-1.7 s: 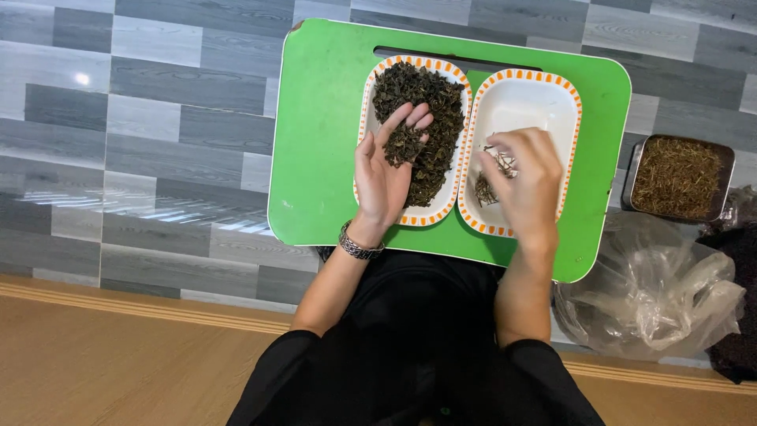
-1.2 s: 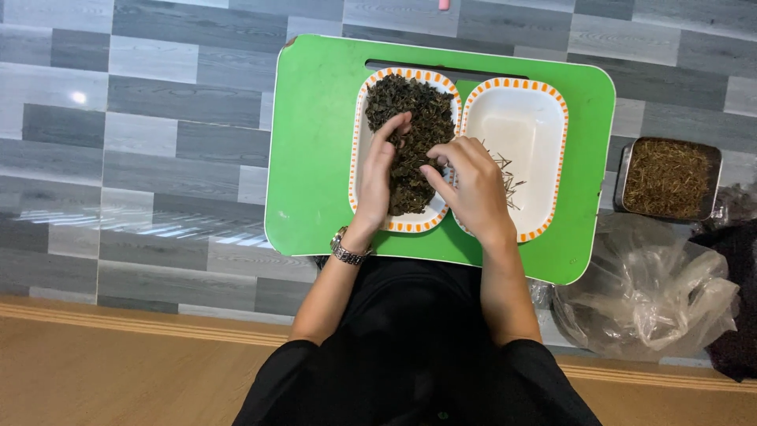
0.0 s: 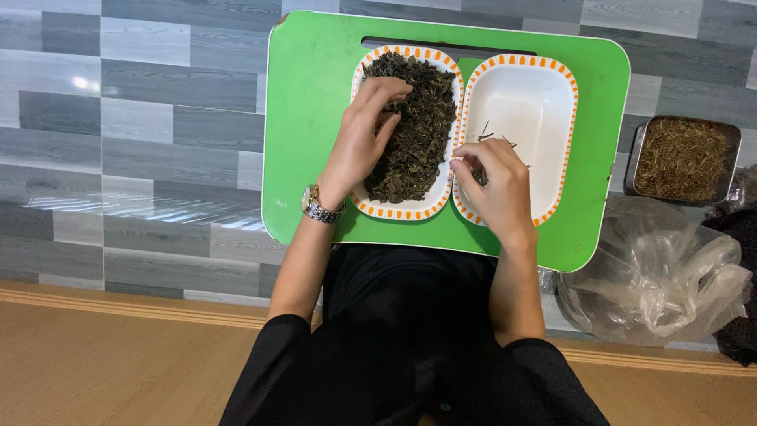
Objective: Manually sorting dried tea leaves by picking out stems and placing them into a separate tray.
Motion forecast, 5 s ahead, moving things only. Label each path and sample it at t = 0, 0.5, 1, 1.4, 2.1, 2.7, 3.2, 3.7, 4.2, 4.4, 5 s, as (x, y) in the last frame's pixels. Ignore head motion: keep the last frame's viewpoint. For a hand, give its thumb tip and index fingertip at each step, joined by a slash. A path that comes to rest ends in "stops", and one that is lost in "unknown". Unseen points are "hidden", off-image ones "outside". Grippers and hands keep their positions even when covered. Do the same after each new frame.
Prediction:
left hand: (395, 115)/(412, 91) (387, 122)/(386, 115) (399, 119)/(393, 117) (399, 160)/(397, 134) (391, 142)/(394, 131) (390, 138)/(393, 135) (390, 132)/(391, 136) (391, 136)/(389, 139) (406, 152)/(398, 156) (407, 159)/(399, 161) (382, 141)/(375, 144)
right hand: (455, 158)/(458, 158) (449, 161)/(453, 157) (449, 162)/(454, 158) (447, 165)/(452, 159) (450, 165)/(453, 159) (448, 165)/(452, 159) (447, 167)/(451, 160) (445, 167)/(448, 158) (423, 157)/(426, 155) (415, 159)/(416, 161) (462, 163)/(464, 164)

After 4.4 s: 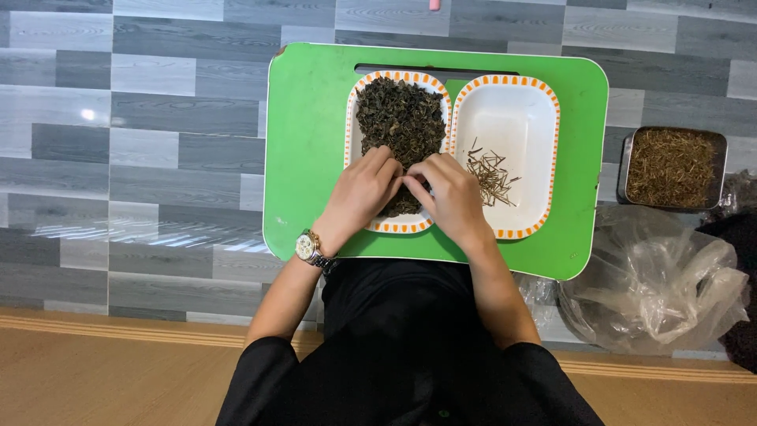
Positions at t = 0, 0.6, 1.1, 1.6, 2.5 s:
left hand: (401, 175)/(394, 177) (377, 159)/(370, 162) (382, 157)/(387, 152) (378, 153)/(383, 156) (420, 159)/(411, 157)
right hand: (408, 174)/(410, 176) (454, 177)/(456, 178) (496, 180)/(496, 178) (490, 179)/(490, 178) (433, 156)/(435, 160)

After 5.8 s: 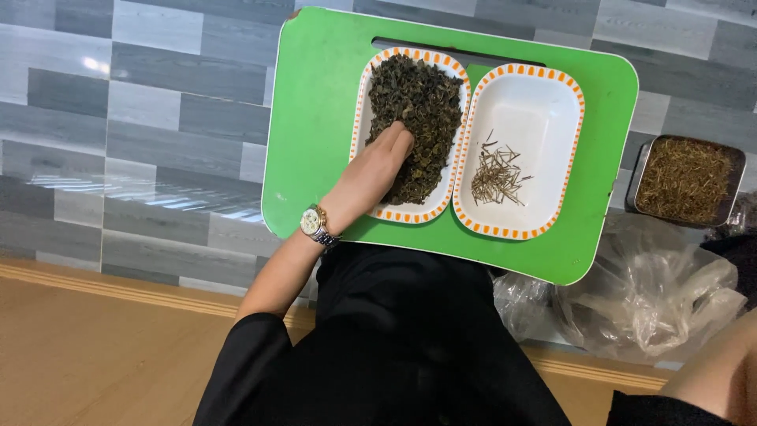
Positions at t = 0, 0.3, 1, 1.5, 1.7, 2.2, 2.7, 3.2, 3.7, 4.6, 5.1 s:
left hand: (399, 151)/(405, 157) (403, 149)/(404, 158) (401, 150)/(402, 156) (398, 147)/(396, 147) (398, 145)/(395, 139) (382, 160)/(375, 150) (374, 180)/(366, 167) (377, 180)/(366, 168) (378, 179)/(371, 170) (388, 156)/(386, 151) (381, 149)/(387, 152)

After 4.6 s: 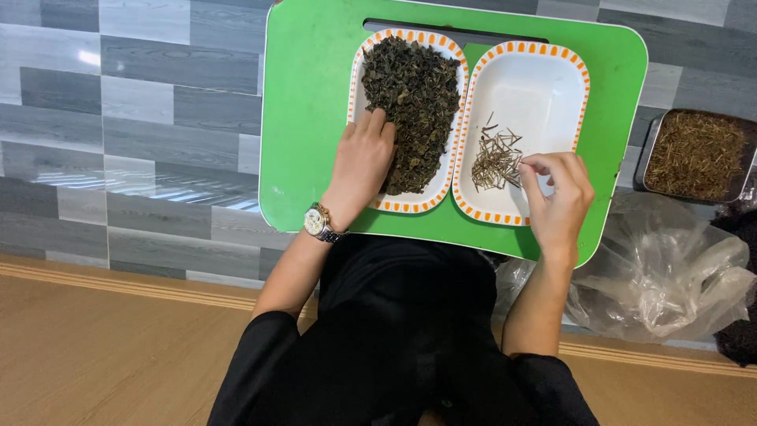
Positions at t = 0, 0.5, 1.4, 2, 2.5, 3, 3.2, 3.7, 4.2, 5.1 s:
left hand: (389, 143)/(387, 139) (381, 136)/(387, 139) (387, 144)/(393, 144) (419, 170)/(421, 172) (461, 260)/(468, 257) (480, 269)/(487, 270) (487, 285)/(493, 286) (405, 120)/(403, 123) (395, 133)/(393, 112) (398, 130)/(397, 129)
right hand: (525, 164)/(525, 161) (522, 164)/(521, 161) (471, 168)/(473, 165) (426, 166)/(430, 167) (501, 160)/(502, 167) (521, 162)/(524, 162) (521, 164)/(523, 164) (509, 167)/(508, 166) (501, 163)/(500, 168) (497, 165)/(498, 166)

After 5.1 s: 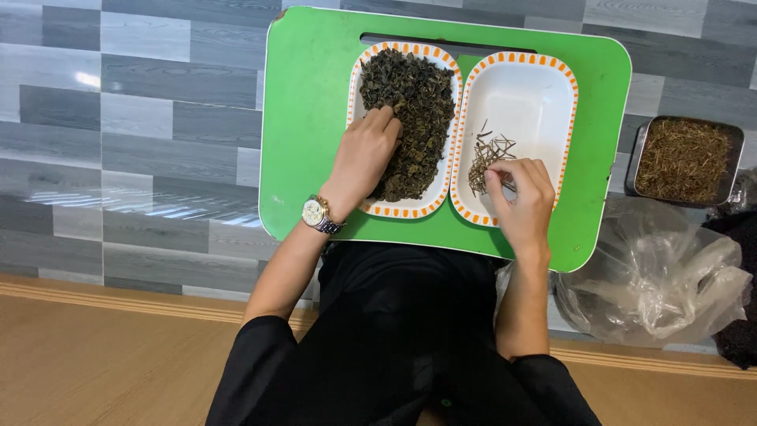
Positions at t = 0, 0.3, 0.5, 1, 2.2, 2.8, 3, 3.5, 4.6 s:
left hand: (393, 139)/(393, 138) (395, 135)/(394, 139) (392, 144)/(391, 144) (409, 179)/(407, 179) (373, 199)/(362, 179) (387, 187)/(377, 151) (390, 184)/(379, 140) (398, 180)/(397, 148) (404, 88)/(409, 53)
right hand: (490, 170)/(491, 171) (489, 171)/(490, 172) (485, 170)/(488, 171) (422, 181)/(422, 175) (428, 193)/(432, 174) (410, 183)/(405, 153) (409, 178)/(404, 150) (409, 179)/(401, 157) (430, 160)/(432, 141)

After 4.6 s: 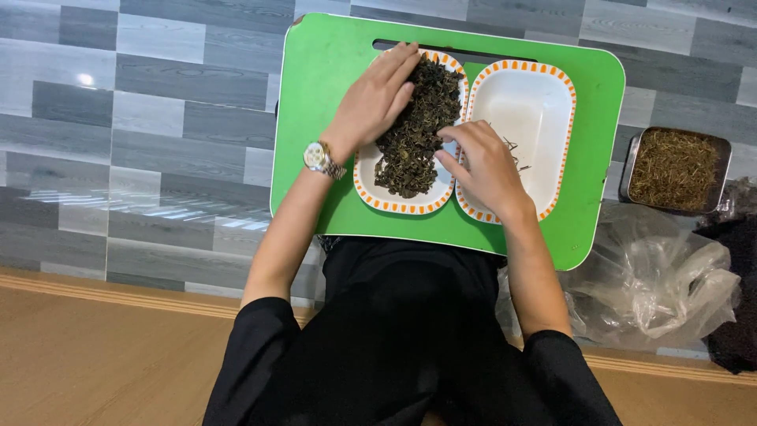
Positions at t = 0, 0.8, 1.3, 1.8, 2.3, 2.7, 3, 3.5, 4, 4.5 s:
left hand: (415, 85)/(420, 54) (414, 158)/(423, 142) (396, 90)/(397, 67) (417, 87)/(406, 77) (408, 99)/(416, 85) (395, 157)/(409, 143) (401, 176)/(410, 165) (402, 160)/(400, 137) (405, 154)/(401, 132) (405, 152)/(401, 131)
right hand: (437, 153)/(439, 135) (430, 128)/(428, 96) (430, 136)/(424, 114) (427, 89)/(426, 68) (433, 104)/(416, 89) (427, 170)/(408, 151) (443, 160)/(434, 143) (441, 126)/(407, 95) (434, 130)/(402, 106) (428, 129)/(398, 103)

